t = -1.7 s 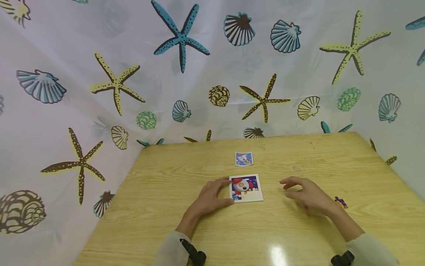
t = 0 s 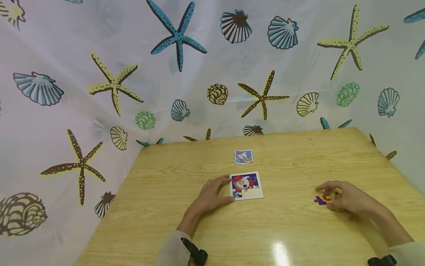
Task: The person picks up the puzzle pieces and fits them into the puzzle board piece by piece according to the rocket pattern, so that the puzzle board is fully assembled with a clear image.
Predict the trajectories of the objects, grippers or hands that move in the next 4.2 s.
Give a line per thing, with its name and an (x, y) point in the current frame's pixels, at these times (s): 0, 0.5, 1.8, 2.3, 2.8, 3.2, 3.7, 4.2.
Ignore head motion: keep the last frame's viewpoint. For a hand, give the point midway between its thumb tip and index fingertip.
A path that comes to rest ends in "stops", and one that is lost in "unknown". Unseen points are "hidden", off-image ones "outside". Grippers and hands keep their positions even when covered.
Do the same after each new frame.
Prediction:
purple, red and orange puzzle piece: (323, 199) (321, 199) (292, 185) (274, 183) (261, 186) (253, 189) (247, 191) (247, 191)
right hand: (298, 191) (298, 192) (274, 181) (258, 180) (245, 182) (238, 184) (233, 187) (233, 187)

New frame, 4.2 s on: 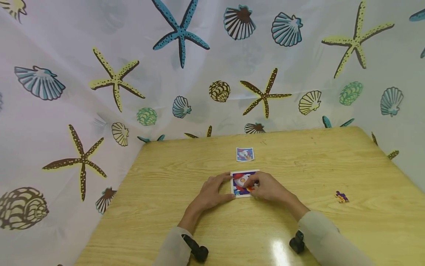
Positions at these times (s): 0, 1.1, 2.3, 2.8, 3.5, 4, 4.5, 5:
right hand: (233, 185) (235, 185) (238, 181) (252, 175) (275, 179) (295, 179) (311, 183) (317, 189)

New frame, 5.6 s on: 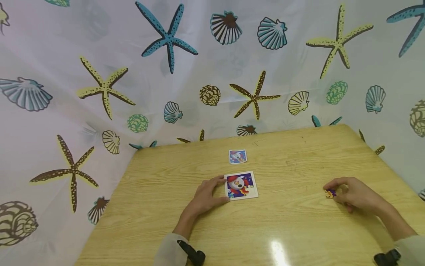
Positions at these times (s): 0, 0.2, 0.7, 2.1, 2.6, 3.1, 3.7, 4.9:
purple and yellow puzzle piece: (330, 193) (326, 191) (314, 185) (269, 180) (255, 188) (249, 190) stops
right hand: (305, 187) (301, 186) (291, 179) (252, 176) (240, 183) (237, 187) stops

